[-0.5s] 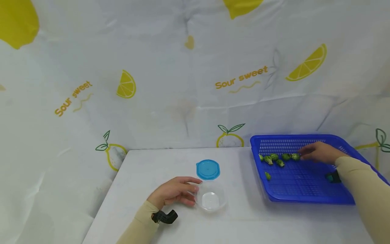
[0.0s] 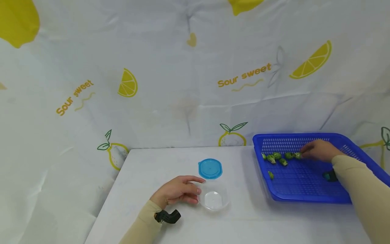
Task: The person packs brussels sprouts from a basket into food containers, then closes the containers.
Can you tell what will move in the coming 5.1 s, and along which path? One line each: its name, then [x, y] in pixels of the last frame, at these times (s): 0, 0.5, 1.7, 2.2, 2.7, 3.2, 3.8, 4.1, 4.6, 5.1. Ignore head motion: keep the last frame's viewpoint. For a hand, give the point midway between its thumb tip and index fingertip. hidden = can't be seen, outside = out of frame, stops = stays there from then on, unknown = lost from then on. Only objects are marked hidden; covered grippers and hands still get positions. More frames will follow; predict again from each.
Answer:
green brussels sprout: [299, 155] hidden [228, 170] [213, 180] [211, 184] [210, 187] [208, 195] [216, 201] stops

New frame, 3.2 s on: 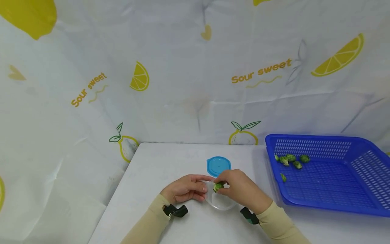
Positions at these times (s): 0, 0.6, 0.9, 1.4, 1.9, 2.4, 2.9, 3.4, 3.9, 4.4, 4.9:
green brussels sprout: [218, 186] [216, 194] [225, 201] stops
green brussels sprout: [283, 178] [283, 178] [283, 178] [283, 178] [283, 178] [283, 178] [284, 177] [283, 176] [291, 172] [292, 166] [254, 169]
right hand: [222, 189] [220, 190] [221, 189] [234, 184] [283, 167] [290, 176] [288, 178] [287, 178] [295, 174] [295, 168] [258, 172]

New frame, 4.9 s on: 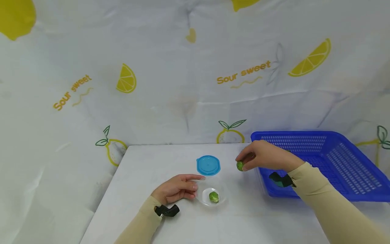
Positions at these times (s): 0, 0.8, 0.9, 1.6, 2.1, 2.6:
green brussels sprout: [240, 165] [209, 189] [208, 191] [207, 194] [204, 195] [204, 195]
right hand: [244, 168] [212, 190] [211, 192] [210, 197] [211, 195] [224, 183]

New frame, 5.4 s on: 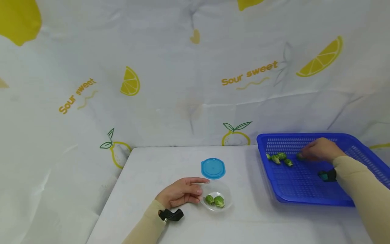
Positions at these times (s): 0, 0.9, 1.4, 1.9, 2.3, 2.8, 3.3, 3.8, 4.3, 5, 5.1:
green brussels sprout: [300, 156] [269, 156] [228, 167] [218, 181] [216, 185] [215, 188] [215, 193] stops
right hand: [307, 154] [273, 157] [233, 168] [223, 180] [221, 185] [219, 190] [219, 190] [220, 188] [253, 166] [292, 152] [292, 153]

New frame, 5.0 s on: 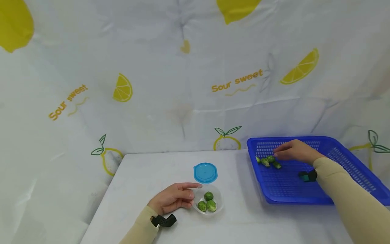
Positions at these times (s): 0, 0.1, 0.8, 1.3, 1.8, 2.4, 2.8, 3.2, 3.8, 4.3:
green brussels sprout: [271, 159] [271, 159] [269, 159] [270, 158] [277, 157] [274, 158] [248, 165] [221, 177] [208, 194] [208, 200]
right hand: [279, 154] [280, 155] [279, 158] [278, 159] [284, 156] [281, 158] [253, 166] [227, 177] [214, 194] [212, 202]

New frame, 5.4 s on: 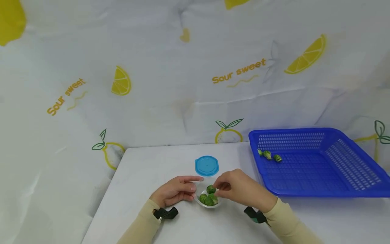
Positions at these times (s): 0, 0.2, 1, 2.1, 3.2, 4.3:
green brussels sprout: [278, 158] [278, 158] [278, 158] [278, 159] [261, 151] [205, 181]
right hand: [220, 193] [233, 180] [281, 153] [281, 158] [262, 151] [208, 182]

